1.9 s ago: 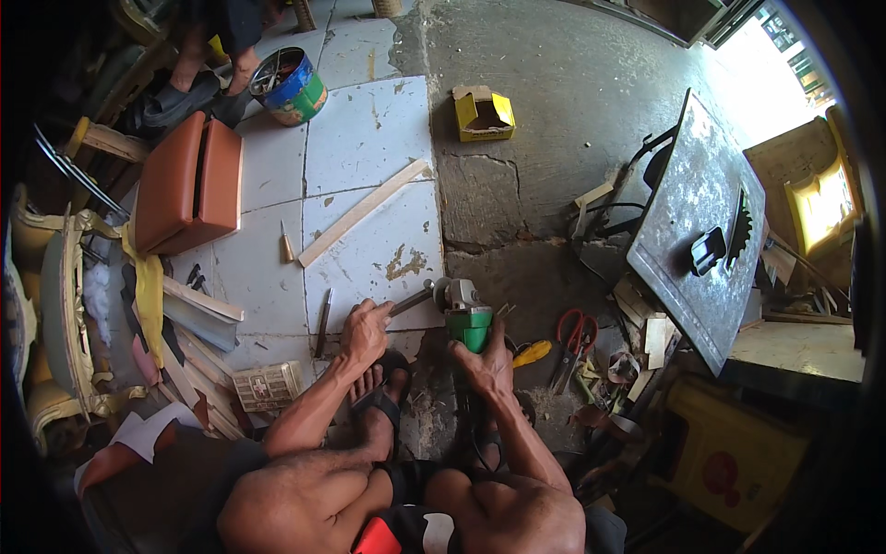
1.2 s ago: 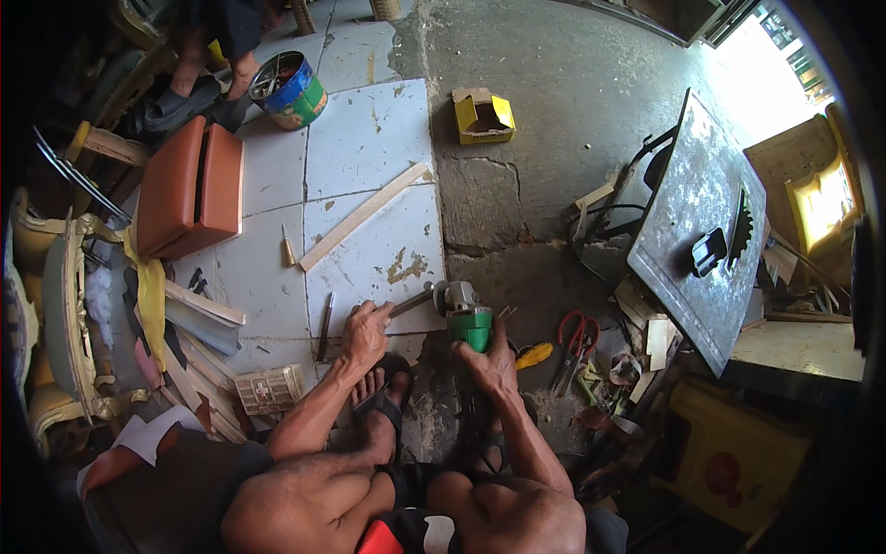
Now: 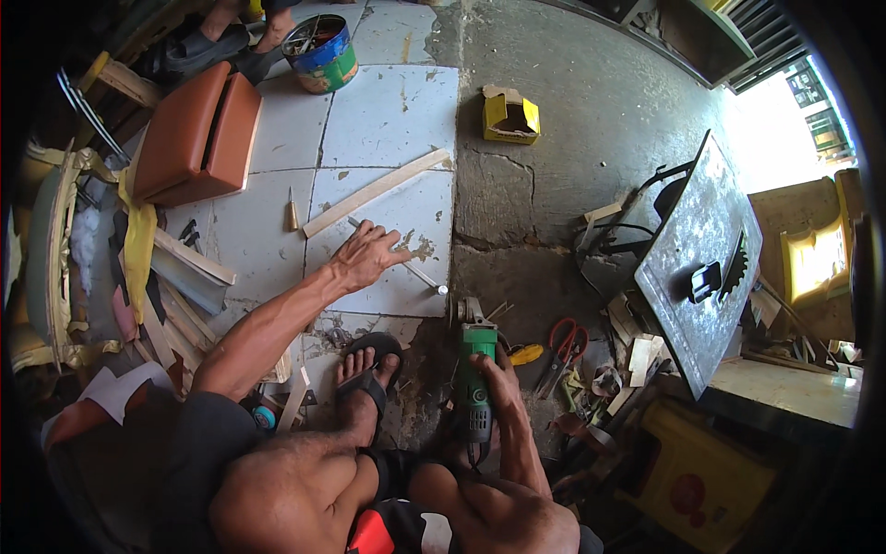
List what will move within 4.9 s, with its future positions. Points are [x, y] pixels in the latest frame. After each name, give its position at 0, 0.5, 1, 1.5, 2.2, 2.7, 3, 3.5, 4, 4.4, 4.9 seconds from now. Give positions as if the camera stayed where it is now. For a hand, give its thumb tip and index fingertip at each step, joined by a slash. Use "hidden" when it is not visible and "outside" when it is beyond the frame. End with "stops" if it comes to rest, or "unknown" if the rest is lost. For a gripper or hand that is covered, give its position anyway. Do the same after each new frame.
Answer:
green angle grinder: [478, 349] [482, 345] [489, 337] [491, 348] [490, 340] [469, 331] [470, 328] [465, 322] stops
T-shaped metal tool: [404, 263] [410, 256] [419, 250] [406, 259] [407, 291] [412, 289] [401, 288] stops
left hand: [387, 257]/[405, 258] [396, 252]/[412, 253] [415, 249]/[417, 249] [399, 255]/[405, 256] [383, 302]/[386, 296] [392, 299]/[389, 300] [377, 295]/[380, 294] [382, 298]/[391, 291] [385, 299]/[392, 293] [380, 298]/[396, 283] [383, 300]/[382, 296]
right hand: [476, 356]/[481, 338] [479, 354]/[488, 333] [487, 348]/[502, 320] [486, 377]/[514, 324] [472, 365]/[515, 321] [462, 355]/[494, 307] [458, 351]/[496, 304] [451, 348]/[492, 304] stops

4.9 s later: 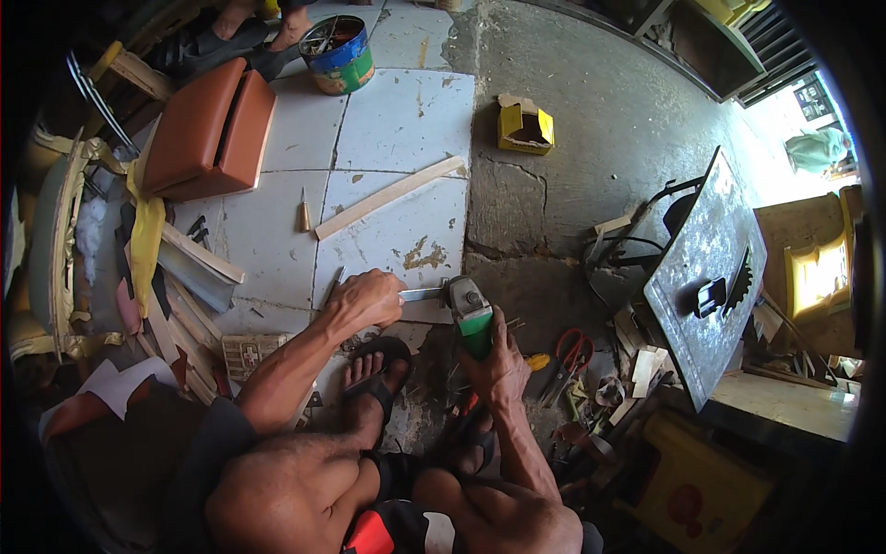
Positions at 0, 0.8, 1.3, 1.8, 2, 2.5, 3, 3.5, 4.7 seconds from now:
green angle grinder: [475, 328] [473, 323] [479, 328] [475, 324] [477, 328] [472, 326] [473, 334] [470, 330] [541, 382]
T-shaped metal tool: [410, 295] [413, 294] [415, 296] [408, 294] [409, 296] [402, 297] [402, 303] [399, 299] [447, 295]
left hand: [394, 305]/[392, 301] [393, 308]/[389, 304] [391, 311]/[390, 305] [391, 304]/[392, 301] [393, 303]/[394, 298] [389, 304]/[392, 293] [387, 307]/[392, 295] [385, 308]/[389, 293] [457, 325]/[442, 320]
right hand: [462, 353]/[498, 308] [459, 347]/[496, 303] [463, 351]/[502, 308] [460, 348]/[500, 304] [460, 349]/[499, 308] [456, 350]/[496, 310] [457, 350]/[495, 317] [454, 352]/[494, 316] [533, 393]/[555, 372]

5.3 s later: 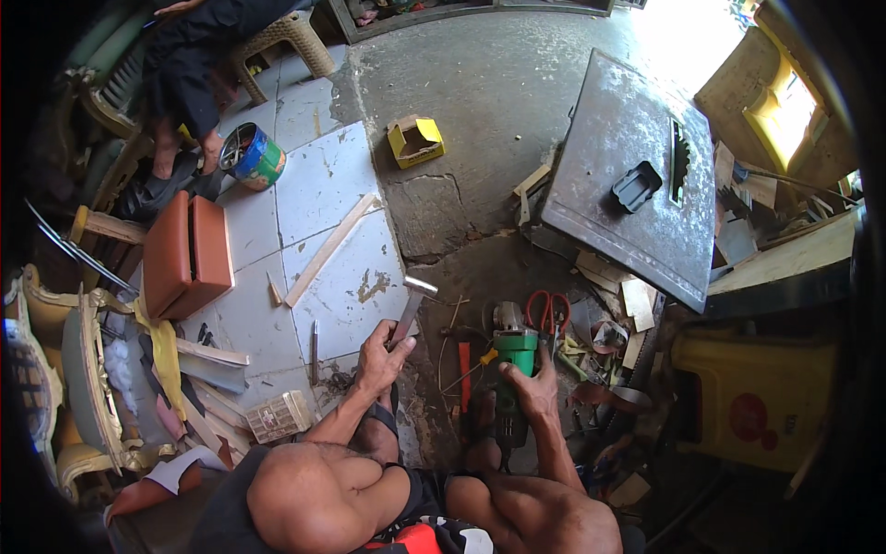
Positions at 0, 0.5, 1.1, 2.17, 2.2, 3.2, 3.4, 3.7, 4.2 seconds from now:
green angle grinder: [514, 355] [487, 351] [492, 361] [509, 343] [510, 343] [558, 356] [577, 381] [576, 400] [576, 393]
T-shaped metal tool: [407, 317] [403, 336] [357, 303] [343, 295] stops
yellow-handled screwdriver: [486, 360] hidden hidden hidden hidden [492, 350] [490, 347] [483, 346] [445, 312]
claw hammer with red and black handle: [464, 374] [464, 374] [464, 374] [464, 374] [464, 374] [464, 373] [465, 379] [453, 377] [410, 328]
left hand: [412, 339]/[403, 335] [402, 349]/[396, 337] [367, 313]/[367, 317] [483, 431]/[503, 404] [482, 430]/[502, 404] [477, 380]/[456, 364] [479, 372]/[457, 356] [462, 362]/[447, 350] [415, 332]/[418, 323]
right hand: [504, 367]/[535, 340] [480, 370]/[512, 329] [488, 376]/[512, 337] [516, 337]/[503, 337] [517, 336]/[504, 336] [542, 372]/[548, 358] [565, 393]/[573, 379] [563, 409]/[571, 396] [565, 405]/[569, 392]

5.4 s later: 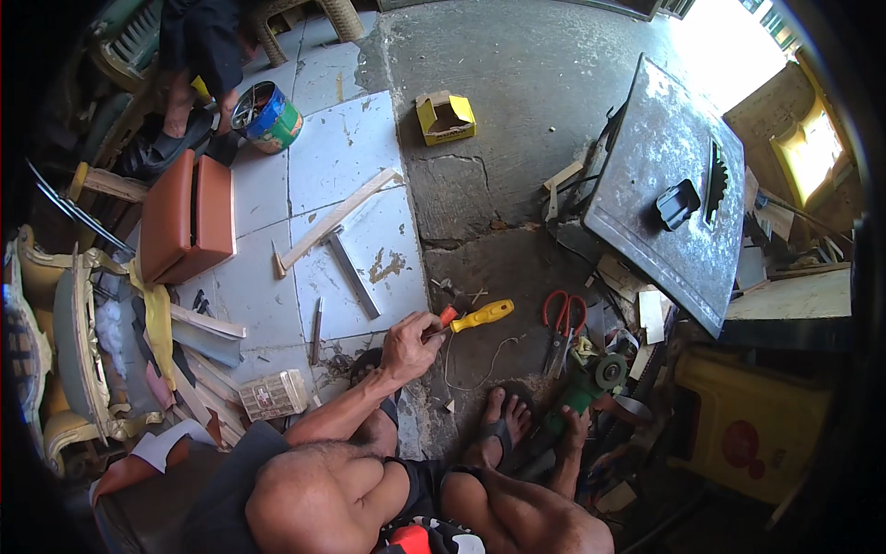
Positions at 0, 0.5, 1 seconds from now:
yellow-handled screwdriver: [473, 319] [476, 322] [420, 271]
claw hammer with red and black handle: [438, 324] [441, 328] [401, 316]
left hand: [440, 335]/[437, 328] [444, 338]/[440, 330] [412, 303]/[405, 304]

